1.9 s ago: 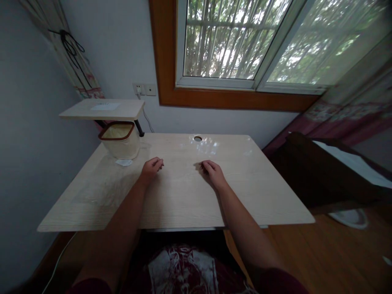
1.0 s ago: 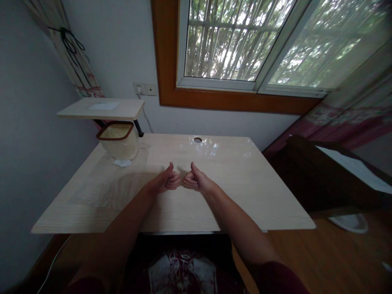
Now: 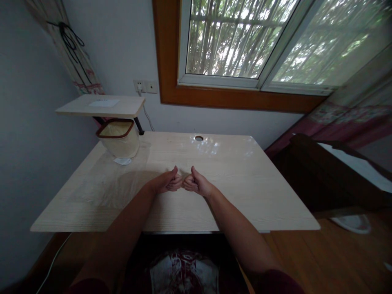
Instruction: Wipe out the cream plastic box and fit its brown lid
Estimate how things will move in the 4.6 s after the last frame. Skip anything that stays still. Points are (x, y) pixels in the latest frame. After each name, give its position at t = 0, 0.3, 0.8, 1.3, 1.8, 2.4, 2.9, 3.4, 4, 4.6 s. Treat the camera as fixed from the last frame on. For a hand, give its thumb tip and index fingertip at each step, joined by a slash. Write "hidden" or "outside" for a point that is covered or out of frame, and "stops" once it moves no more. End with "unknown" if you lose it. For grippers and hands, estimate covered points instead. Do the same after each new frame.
cream plastic box: (119, 139) (119, 139) (119, 139) (119, 139) (119, 139) (119, 139) (124, 139) (128, 136) (148, 143) (163, 147)
brown plastic rim lid: (115, 128) (115, 128) (115, 128) (115, 128) (115, 128) (115, 128) (118, 128) (121, 126) (144, 134) (162, 139)
left hand: (177, 166)/(171, 182) (177, 166)/(171, 182) (177, 166)/(171, 182) (177, 165)/(174, 181) (169, 159)/(168, 160) (125, 137)/(123, 132) (121, 140)/(118, 137) (121, 139)/(120, 135) (148, 148)/(148, 145) (167, 154)/(167, 152)
right hand: (192, 166)/(196, 185) (192, 165)/(197, 185) (192, 165)/(196, 185) (193, 164)/(195, 184) (198, 159)/(197, 163) stops

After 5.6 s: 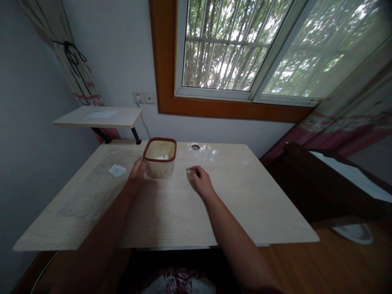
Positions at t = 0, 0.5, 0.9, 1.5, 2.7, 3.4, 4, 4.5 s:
cream plastic box: (160, 158) (174, 161) (181, 163) (181, 163) (180, 165) (176, 165) (177, 162) (177, 162)
brown plastic rim lid: (160, 149) (174, 153) (181, 156) (181, 155) (180, 157) (176, 164) (177, 160) (177, 160)
left hand: (145, 163)/(148, 156) (160, 174)/(159, 163) (168, 178)/(167, 173) (162, 182)/(167, 175) (173, 178)/(166, 156) (166, 175)/(164, 159) stops
right hand: (193, 172)/(190, 170) (194, 170)/(192, 162) (197, 170)/(197, 162) (197, 170)/(196, 163) (187, 177)/(191, 161) (185, 178)/(190, 161) (187, 177)/(190, 162) (189, 177)/(191, 162)

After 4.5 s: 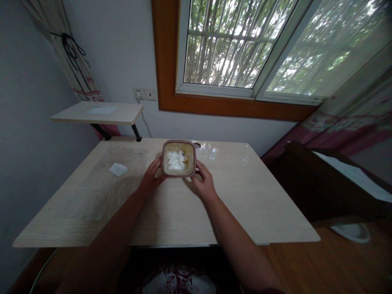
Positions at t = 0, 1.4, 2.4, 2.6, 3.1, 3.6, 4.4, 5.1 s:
brown plastic rim lid: (179, 158) (178, 158) (174, 152) (174, 152) (175, 152) (175, 147) (171, 150) (177, 156)
left hand: (167, 176)/(164, 157) (163, 172)/(161, 159) (156, 166)/(155, 153) (160, 170)/(152, 154) (163, 171)/(160, 168) (156, 167)/(157, 161) (153, 165)/(152, 158) (154, 164)/(154, 161)
right hand: (191, 176)/(193, 160) (193, 174)/(193, 161) (190, 178)/(187, 167) (194, 174)/(192, 164) (189, 173)/(195, 158) (192, 172)/(192, 159) (195, 167)/(196, 155) (191, 172)/(191, 163)

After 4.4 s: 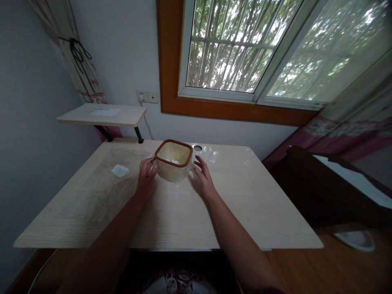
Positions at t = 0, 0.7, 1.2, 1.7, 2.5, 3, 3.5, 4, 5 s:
cream plastic box: (174, 161) (178, 166) (181, 163) stops
brown plastic rim lid: (174, 153) (179, 158) (182, 156) (184, 153) (183, 152) (182, 152) (182, 152) (184, 142) (223, 163)
left hand: (156, 167)/(155, 160) (157, 166)/(156, 163) (160, 168)/(161, 161) (169, 175)/(166, 162) (170, 173)/(169, 171) (170, 173)/(169, 171) stops
right hand: (197, 170)/(198, 157) (193, 175)/(193, 166) (194, 175)/(196, 166) (199, 171)/(200, 164) (177, 168)/(175, 163) (174, 166)/(174, 166) (175, 165)/(175, 165) (185, 153)/(184, 154) (221, 173)/(218, 171)

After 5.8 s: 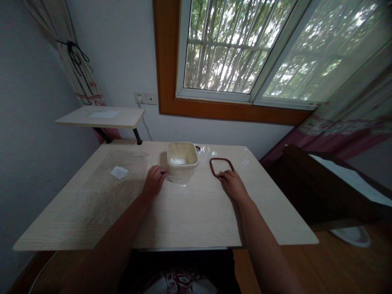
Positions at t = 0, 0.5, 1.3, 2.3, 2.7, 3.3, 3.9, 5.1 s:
left hand: (167, 173)/(167, 175) (167, 173)/(166, 174) (167, 173)/(166, 175) (164, 174)/(168, 163) (163, 179)/(164, 165) (164, 178)/(166, 166) (165, 172)/(168, 164) (159, 162)/(160, 163)
right hand: (220, 178)/(218, 176) (220, 178)/(218, 177) (223, 177)/(222, 175) (194, 172)/(191, 162) (193, 178)/(194, 164) (197, 178)/(195, 167) (194, 175)/(193, 166) (205, 166)/(203, 166)

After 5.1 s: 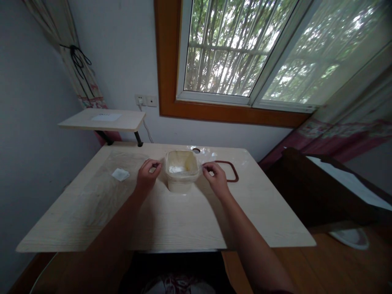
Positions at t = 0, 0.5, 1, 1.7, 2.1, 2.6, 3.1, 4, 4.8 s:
left hand: (160, 165)/(160, 166) (157, 162)/(157, 162) (156, 165)/(156, 165) (166, 163)/(169, 162) (167, 164)/(170, 161) (166, 153)/(165, 150) (164, 148)/(161, 147) (163, 162)/(161, 166) (167, 165)/(162, 155)
right hand: (204, 169)/(203, 169) (206, 166)/(205, 166) (205, 167)/(204, 166) (196, 161)/(189, 156) (196, 160)/(192, 155) (199, 152)/(200, 148) (203, 149)/(203, 148) (203, 161)/(204, 164) (202, 164)/(202, 159)

